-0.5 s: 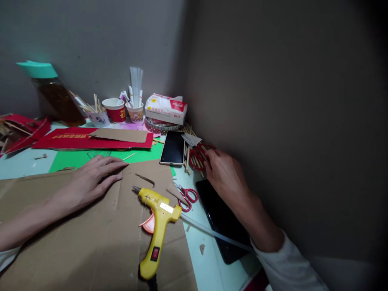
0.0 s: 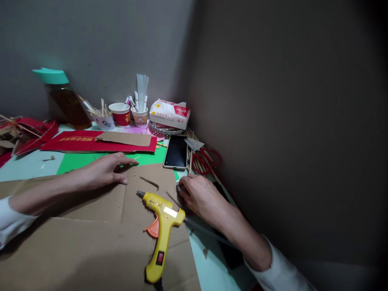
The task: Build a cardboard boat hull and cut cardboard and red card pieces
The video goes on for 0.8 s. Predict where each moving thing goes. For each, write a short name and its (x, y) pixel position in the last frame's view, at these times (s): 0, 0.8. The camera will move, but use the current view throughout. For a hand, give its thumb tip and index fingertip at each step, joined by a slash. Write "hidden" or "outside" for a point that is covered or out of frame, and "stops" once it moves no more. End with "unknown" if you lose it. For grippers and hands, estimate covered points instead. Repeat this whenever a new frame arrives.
small red-handled scissors: (184, 192) (186, 183)
left hand: (129, 176)/(137, 163) (125, 174)/(122, 172)
right hand: (184, 190)/(183, 194) (195, 186)/(193, 191)

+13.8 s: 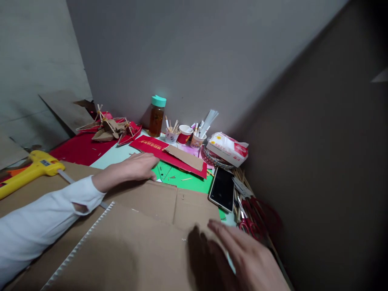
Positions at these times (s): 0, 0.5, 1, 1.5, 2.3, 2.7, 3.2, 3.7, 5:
red card with gold lettering: (159, 151) (159, 151) (159, 151) (167, 152) (180, 144) (179, 157) stops
brown cardboard strip: (185, 158) (185, 158) (185, 158) (183, 152) (185, 141) (190, 155) stops
left hand: (154, 174)/(152, 171) (158, 174)/(158, 176) (156, 176)/(158, 177) (166, 139)/(165, 139) (161, 126)/(161, 126) (167, 141)/(167, 140) (169, 148)/(168, 149) (173, 147)/(171, 147) (179, 149)/(177, 151)
right hand: (220, 228)/(208, 218) (211, 191)/(209, 193) (197, 183)/(194, 184) (197, 167)/(195, 164) (209, 152)/(206, 153) (171, 179)/(161, 173) (168, 178)/(168, 178) (167, 174)/(170, 168) (152, 170)/(156, 162)

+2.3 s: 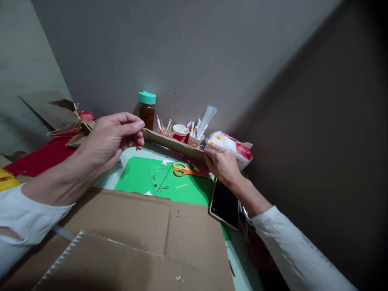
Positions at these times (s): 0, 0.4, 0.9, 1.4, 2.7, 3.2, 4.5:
red card with gold lettering: (173, 147) (129, 170) stops
brown cardboard strip: (179, 143) (182, 161) stops
clear plastic set square: (158, 178) (156, 179) (153, 180) (155, 179) hidden (146, 184) hidden
left hand: (145, 126)/(145, 127) (156, 144)/(155, 144) (159, 153)/(157, 154) (162, 152)/(160, 153) (165, 158)/(160, 163) (85, 155)/(82, 157) outside
right hand: (207, 155)/(204, 155) (162, 191)/(150, 184) (159, 190)/(160, 188) (158, 184)/(162, 176) (140, 180)/(146, 169) (147, 185)/(152, 176) outside

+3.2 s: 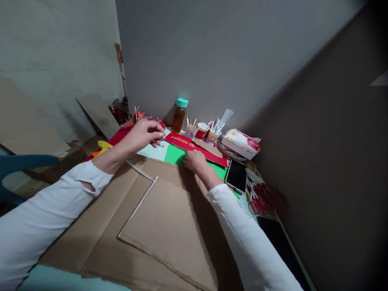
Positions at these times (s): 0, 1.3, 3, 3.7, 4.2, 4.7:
clear plastic set square: (181, 161) (216, 232) (213, 226) (211, 214) hidden hidden
light-edged smartphone: (236, 175) (236, 175) (233, 166) (238, 189) (236, 195) (234, 182)
left hand: (165, 135)/(165, 135) (207, 228)/(201, 237) (205, 221)/(202, 230) (201, 219)/(198, 229) unknown
right hand: (182, 162)/(185, 157) (217, 226)/(213, 232) (230, 171)/(245, 170) (232, 202)/(247, 193) (227, 210)/(250, 198) (229, 196)/(248, 188)

